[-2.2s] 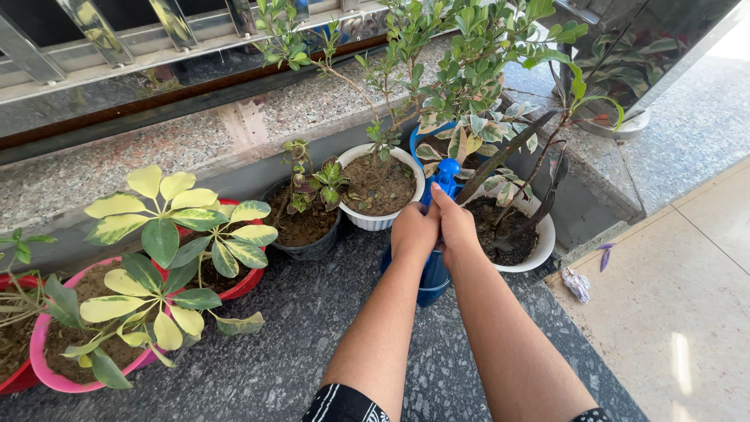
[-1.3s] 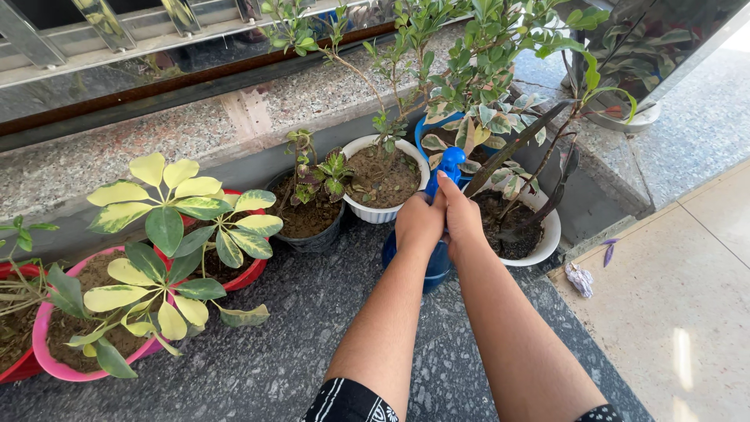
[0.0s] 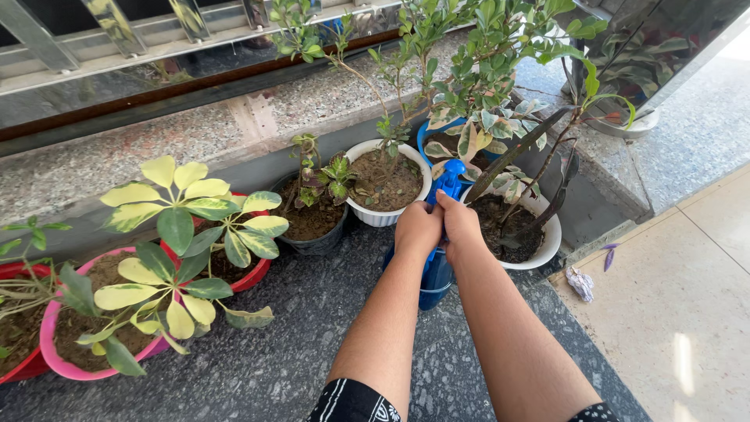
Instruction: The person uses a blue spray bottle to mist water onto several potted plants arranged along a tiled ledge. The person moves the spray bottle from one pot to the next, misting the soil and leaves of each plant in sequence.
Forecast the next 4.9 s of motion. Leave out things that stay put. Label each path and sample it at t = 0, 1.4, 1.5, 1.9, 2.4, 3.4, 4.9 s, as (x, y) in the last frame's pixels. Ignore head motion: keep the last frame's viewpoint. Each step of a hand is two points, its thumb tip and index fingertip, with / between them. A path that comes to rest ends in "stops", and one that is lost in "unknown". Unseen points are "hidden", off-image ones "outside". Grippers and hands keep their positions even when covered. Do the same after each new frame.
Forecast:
blue spray bottle: (431, 246) (379, 254) (379, 253) (387, 264) (393, 281) (392, 280) (392, 269)
left hand: (443, 202)/(434, 215) (389, 209)/(379, 223) (390, 206)/(377, 224) (378, 192)/(370, 229) (405, 198)/(393, 205) (399, 222)/(400, 202) (401, 201)/(410, 179)
right hand: (439, 190)/(435, 202) (383, 201)/(382, 215) (381, 198)/(381, 214) (397, 194)/(385, 214) (384, 237)/(384, 259) (392, 241)/(410, 250) (384, 248)/(413, 257)

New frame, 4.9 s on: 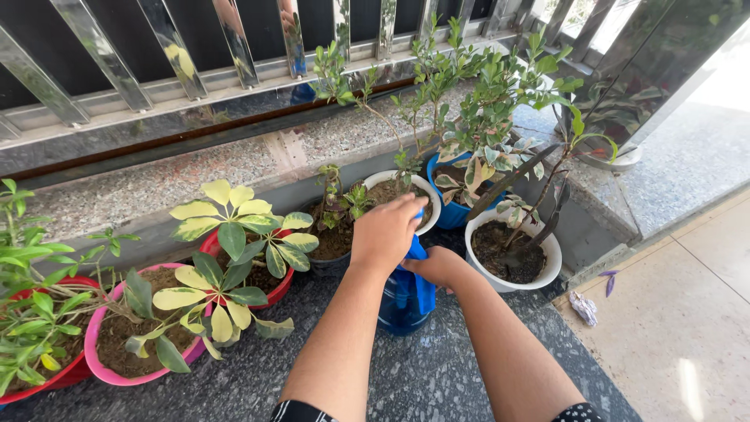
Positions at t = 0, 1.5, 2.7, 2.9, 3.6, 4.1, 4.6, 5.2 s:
blue spray bottle: (407, 282) (412, 276) (397, 281) (394, 279) (392, 272) (395, 271) (388, 270) (389, 273)
left hand: (417, 219)/(424, 200) (434, 180)/(430, 153) (413, 233)/(394, 256) (412, 228)/(391, 250) (418, 228)/(401, 244) (409, 223)/(399, 242) (408, 222)/(395, 243) (404, 227)/(396, 240)
right hand: (399, 265)/(424, 274) (413, 272)/(422, 273) (395, 270)/(397, 262) (405, 243)/(394, 252) (402, 225)/(398, 244) (408, 213)/(398, 234) (405, 213)/(394, 238) (401, 220)/(394, 242)

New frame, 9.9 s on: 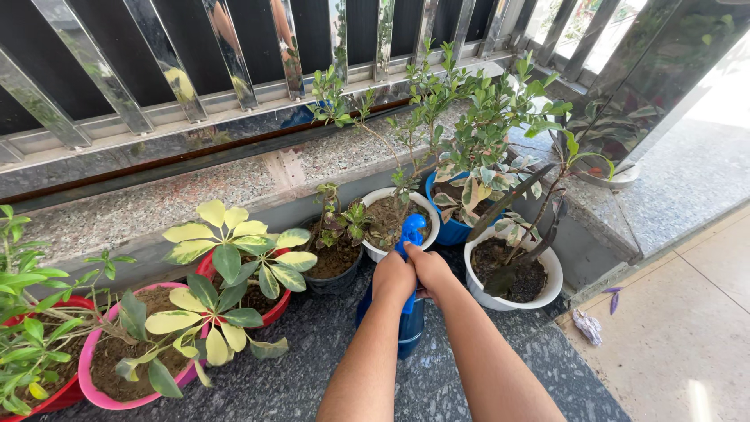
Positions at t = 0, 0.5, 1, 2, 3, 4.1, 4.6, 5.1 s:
blue spray bottle: (398, 297) (396, 296) (394, 291) (381, 297) (394, 296) (397, 291) (412, 287) (412, 299)
left hand: (412, 252)/(405, 262) (415, 245)/(404, 262) (413, 243)/(400, 258) (400, 255)/(391, 265) (411, 256)/(402, 263) (401, 235)/(395, 260) (390, 226)/(378, 236) (420, 230)/(403, 229)
right hand: (407, 243)/(403, 265) (406, 238)/(403, 263) (408, 234)/(404, 259) (396, 242)/(394, 267) (407, 247)/(405, 269) (404, 230)/(401, 255) (412, 232)/(404, 254) (398, 269)/(400, 280)

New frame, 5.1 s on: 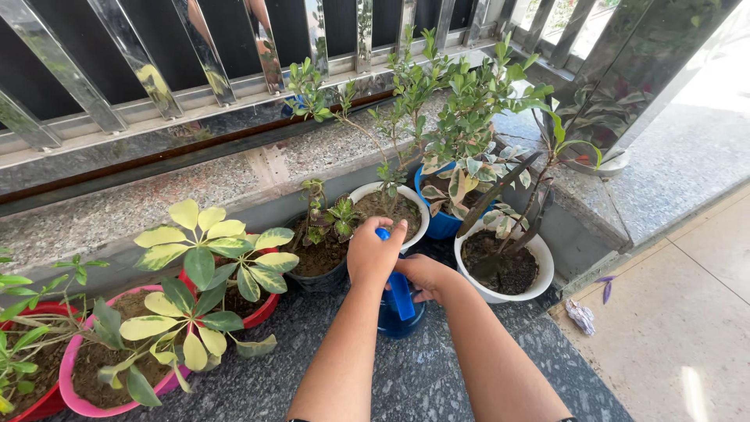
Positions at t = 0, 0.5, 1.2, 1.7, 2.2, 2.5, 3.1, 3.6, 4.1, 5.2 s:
left hand: (405, 223)/(389, 223) (404, 173)/(398, 179) (400, 171)/(400, 169) (409, 195)/(406, 188) (401, 238)/(395, 228) (404, 223)/(397, 224) (420, 210)/(426, 198) (411, 255)/(413, 243) (400, 243)/(381, 224) (392, 237)/(384, 259)
right hand: (384, 263)/(388, 273) (382, 262)/(395, 269) (384, 263)/(392, 278) (387, 265)/(404, 268) (386, 268)/(400, 281) (385, 270)/(403, 284) (390, 273)/(401, 278) (399, 275)/(404, 283) (383, 267)/(393, 274) (394, 231)/(395, 252)

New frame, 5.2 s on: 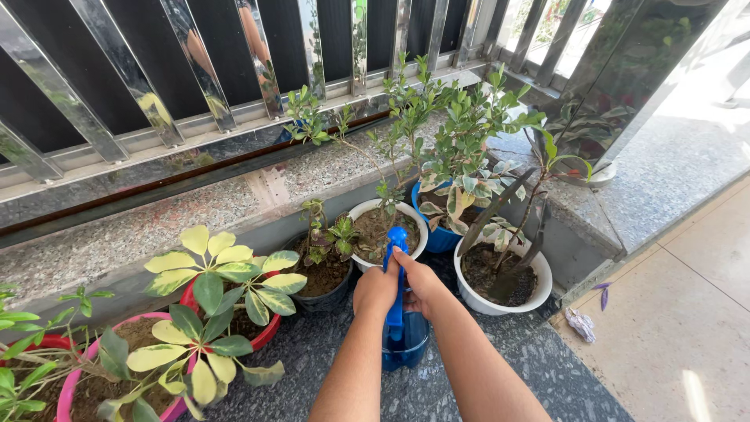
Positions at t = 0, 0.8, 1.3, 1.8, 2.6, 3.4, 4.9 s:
blue spray bottle: (400, 309) (390, 305) (393, 303) (398, 308) (401, 311) (395, 303) (380, 327)
left hand: (395, 255)/(387, 277) (401, 253)/(389, 272) (399, 249)/(390, 273) (401, 260)/(394, 277) (401, 262)/(392, 276) (401, 260)/(392, 273) (374, 267)/(374, 292)
right hand: (396, 249)/(398, 269) (398, 243)/(390, 265) (396, 239)/(391, 268) (397, 249)/(393, 276) (400, 246)/(396, 277) (398, 246)/(393, 271) (362, 257)/(365, 281)

